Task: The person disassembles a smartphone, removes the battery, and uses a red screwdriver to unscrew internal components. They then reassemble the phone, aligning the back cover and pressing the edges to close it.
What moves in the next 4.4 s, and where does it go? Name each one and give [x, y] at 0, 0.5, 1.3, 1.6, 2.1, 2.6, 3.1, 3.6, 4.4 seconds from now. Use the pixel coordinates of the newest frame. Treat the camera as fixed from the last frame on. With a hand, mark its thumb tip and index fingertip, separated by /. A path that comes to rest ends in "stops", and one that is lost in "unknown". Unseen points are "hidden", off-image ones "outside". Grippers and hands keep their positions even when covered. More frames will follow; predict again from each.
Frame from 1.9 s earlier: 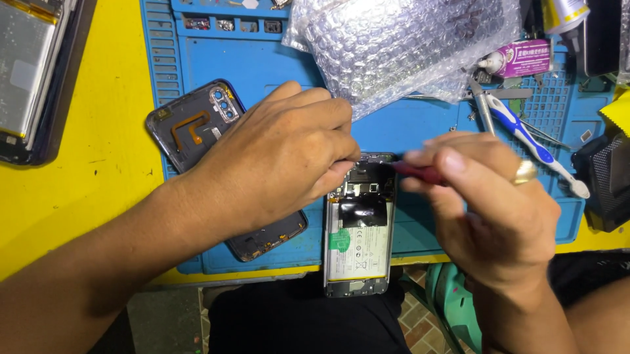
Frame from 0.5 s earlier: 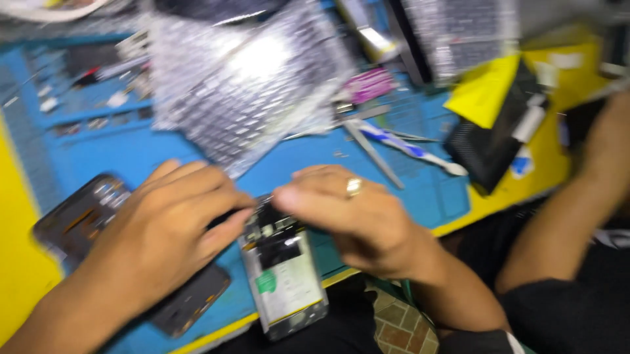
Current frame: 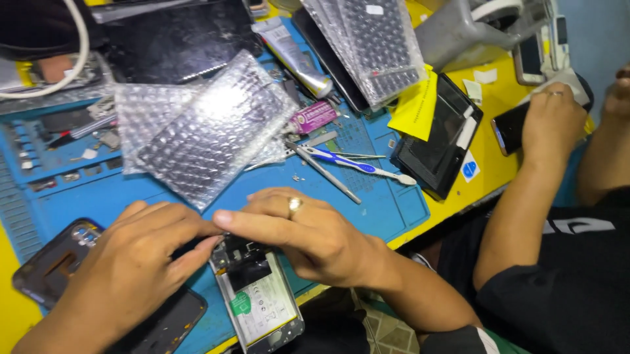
red screwdriver: hidden hidden [262, 224] [247, 232] [239, 237] [223, 244] [240, 234] [240, 233] [223, 239]
left hand: [215, 246]/[210, 240] [221, 250]/[221, 241] [223, 244]/[224, 234] [219, 239]/[223, 235] [219, 238]/[217, 237] [212, 245]/[211, 255] [129, 300]/[123, 335] [151, 329]/outside [200, 249]/[193, 250]
right hand: [264, 232]/[227, 217] [260, 232]/[231, 216] [269, 228]/[252, 207] [260, 233]/[247, 212] [257, 239]/[233, 218] [246, 240]/[220, 235] [262, 231]/[224, 220] [250, 230]/[230, 208] [227, 245]/[217, 220]

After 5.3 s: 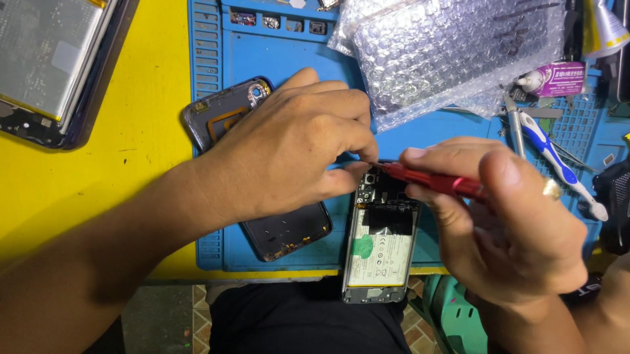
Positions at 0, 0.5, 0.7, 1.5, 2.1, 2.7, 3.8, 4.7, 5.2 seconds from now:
red screwdriver: [441, 183] [405, 184] [404, 184] [419, 186] [413, 199] [437, 213] [414, 207] hidden hidden
left hand: [364, 170]/[364, 168] [352, 168]/[369, 168] [352, 174]/[360, 169] [314, 234]/[288, 257] [339, 188]/[335, 182] [366, 181]/[356, 187] [291, 218]/[281, 245] [360, 179]/[339, 176] [347, 195]/[347, 189]
right hand: [438, 198]/[500, 161] [408, 180]/[429, 172] [391, 193]/[427, 177] [401, 196]/[438, 163] [422, 201]/[427, 178] [435, 218]/[494, 203] [416, 230]/[445, 203] [405, 217]/[405, 197] [392, 205]/[397, 210]

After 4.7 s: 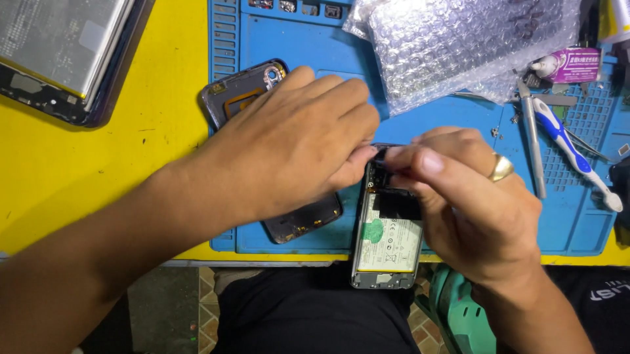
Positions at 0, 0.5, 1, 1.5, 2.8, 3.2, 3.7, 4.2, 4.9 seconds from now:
red screwdriver: hidden hidden [398, 172] [406, 170] [416, 209] [415, 205] [411, 206] [408, 206] [400, 204]
left hand: [371, 150]/[350, 146] [357, 169]/[357, 162] [357, 168]/[358, 161] [358, 162]/[360, 162] [355, 178]/[364, 186] [355, 177]/[364, 184] [351, 175]/[341, 182] [272, 215]/[255, 241] [353, 200]/[337, 191]
right hand: [417, 181]/[418, 155] [404, 173]/[410, 169] [403, 171]/[413, 162] [412, 183]/[427, 156] [413, 225]/[415, 218] [424, 212]/[426, 207] [409, 217]/[422, 216] [415, 218]/[435, 198] [384, 215]/[423, 195]

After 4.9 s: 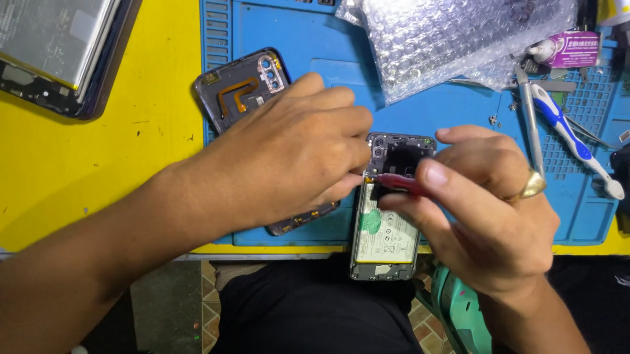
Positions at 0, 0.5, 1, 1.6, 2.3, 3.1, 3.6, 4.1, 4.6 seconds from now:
red screwdriver: [406, 184] [387, 186] [384, 189] [474, 211] [445, 202] [461, 206] [449, 207] [439, 204] [454, 214]
left hand: [357, 184]/[341, 175] [359, 181]/[345, 178] [354, 180]/[343, 180] [390, 182]/[377, 185] [392, 185]/[382, 189] [237, 147]/[224, 185] [264, 128]/[262, 165] [348, 150]/[330, 153] [252, 144]/[250, 133]
right hand: [389, 198]/[429, 172] [382, 201]/[403, 191] [375, 205]/[391, 199] [455, 213]/[567, 209] [424, 206]/[463, 208] [438, 214]/[501, 190] [427, 216]/[474, 194] [420, 213]/[467, 197] [441, 217]/[481, 202]

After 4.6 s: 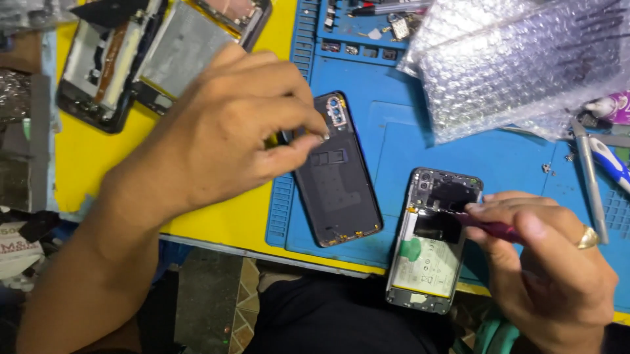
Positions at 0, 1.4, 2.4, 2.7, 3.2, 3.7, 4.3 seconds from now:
red screwdriver: [497, 229] [595, 343] [506, 296] [509, 316] [521, 265] stops
opened smartphone with white battery: [434, 241] [515, 248] [397, 244] [387, 253] stops
dark phone back cover: [332, 170] [363, 161] [413, 172] stops
left hand: [320, 147]/[320, 137] [355, 130]/[379, 132] [351, 174]/[357, 161] [356, 177]/[356, 167] [358, 217]/[347, 208] [361, 196]/[346, 225] [375, 192]/[349, 232]
right hand: [484, 234]/[524, 216] [556, 314]/[547, 328] [460, 278]/[479, 236] [450, 296]/[491, 242] [474, 240]/[489, 215] [471, 242]/[483, 215] [472, 239]/[482, 216]

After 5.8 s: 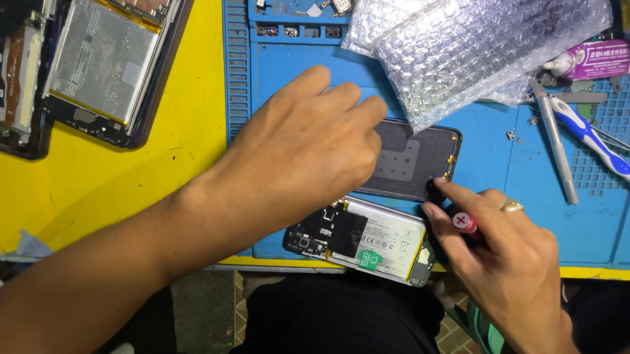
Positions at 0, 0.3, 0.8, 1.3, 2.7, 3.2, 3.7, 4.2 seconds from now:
red screwdriver: [465, 224] [461, 218] [481, 205] [407, 291] [344, 203] [337, 198] [343, 191] [330, 201]
left hand: [338, 134]/[339, 167] [362, 128]/[358, 161] [308, 119]/[294, 126] [317, 220]/[317, 214] [309, 191]/[314, 195] [312, 188]/[321, 184] [313, 157]/[304, 153] [350, 157]/[341, 144]
right hand: [429, 214]/[437, 184] [427, 213]/[435, 180] [462, 192]/[447, 175] [416, 303]/[405, 274] [355, 217]/[355, 204] [334, 211]/[335, 202] [340, 202]/[353, 179] [329, 207]/[337, 199]

